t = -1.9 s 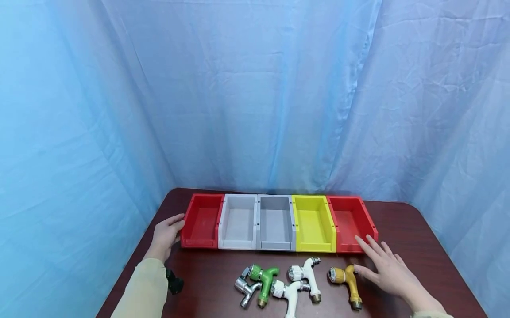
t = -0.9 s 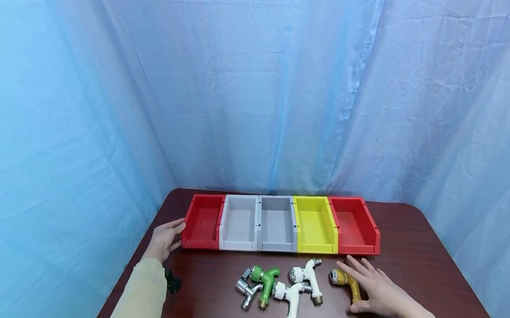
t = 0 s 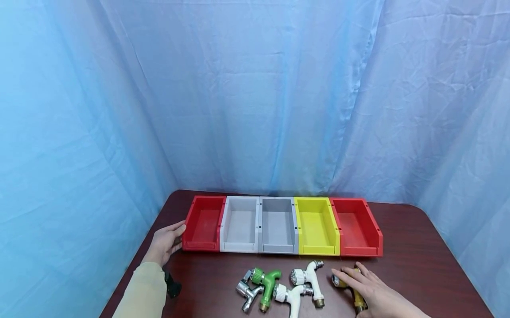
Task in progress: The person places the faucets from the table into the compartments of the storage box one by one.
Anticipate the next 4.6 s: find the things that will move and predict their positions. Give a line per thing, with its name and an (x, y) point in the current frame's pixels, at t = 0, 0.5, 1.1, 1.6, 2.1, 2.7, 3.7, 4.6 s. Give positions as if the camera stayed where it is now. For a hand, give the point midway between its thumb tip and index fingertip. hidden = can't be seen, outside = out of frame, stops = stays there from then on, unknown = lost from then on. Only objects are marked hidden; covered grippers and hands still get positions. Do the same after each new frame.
yellow faucet: (355, 285) (354, 285) (355, 284) (358, 278) (358, 270) (359, 263) (361, 251) (361, 242)
right hand: (340, 294) (341, 294) (343, 292) (346, 285) (347, 277) (349, 271) (349, 260) (350, 251)

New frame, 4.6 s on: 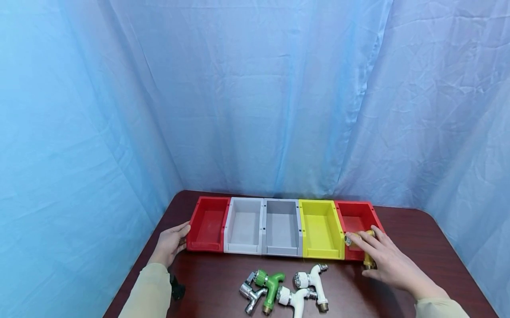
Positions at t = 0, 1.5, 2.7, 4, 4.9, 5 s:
yellow faucet: (367, 246) (363, 231) stops
right hand: (355, 255) (352, 238) stops

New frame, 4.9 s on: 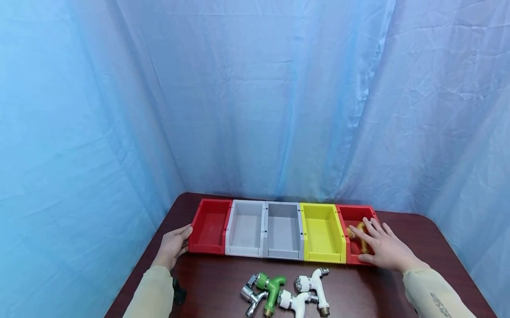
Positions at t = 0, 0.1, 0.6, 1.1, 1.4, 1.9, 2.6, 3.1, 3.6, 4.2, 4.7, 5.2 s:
white faucet: (316, 284) (316, 284) (316, 284) (316, 284) (316, 284) (316, 284) (316, 284) (316, 284) (316, 284) (318, 287) (322, 276) (328, 249)
right hand: (353, 243) (352, 242) (349, 241) (351, 246) (350, 247) (348, 246) (330, 264) (320, 287) (315, 298) (310, 298) (316, 285) (321, 258)

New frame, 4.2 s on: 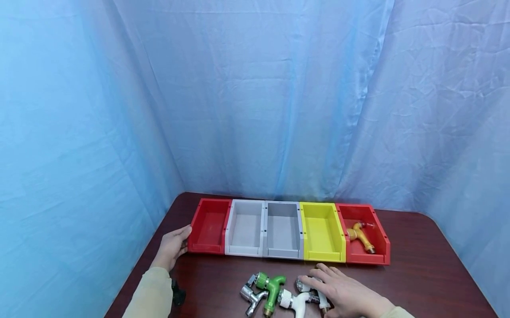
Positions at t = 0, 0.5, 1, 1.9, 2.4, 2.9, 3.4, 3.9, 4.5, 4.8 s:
white faucet: (318, 286) (322, 275) (328, 248) (325, 233) stops
right hand: (310, 297) (316, 284) (320, 257) (321, 242) (321, 240) (323, 240) (325, 243) (322, 250) (310, 268) (306, 276)

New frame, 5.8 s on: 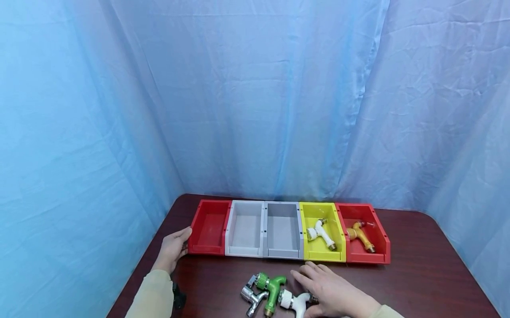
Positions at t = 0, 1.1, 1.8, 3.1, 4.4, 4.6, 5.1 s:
white faucet: (298, 305) (298, 303) (299, 302) (309, 280) (292, 246) (290, 241) (289, 234)
right hand: (296, 294) (293, 308) (293, 307) (304, 284) (290, 249) (288, 243) (286, 236)

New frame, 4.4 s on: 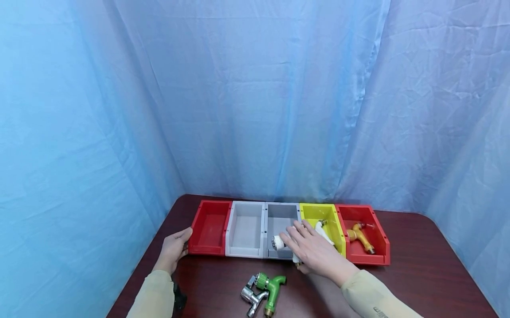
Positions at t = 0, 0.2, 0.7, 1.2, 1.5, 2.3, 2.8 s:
white faucet: (292, 246) (290, 242) (289, 235) stops
right hand: (290, 250) (288, 243) (287, 236) (284, 234) (284, 235) (285, 235) (288, 239)

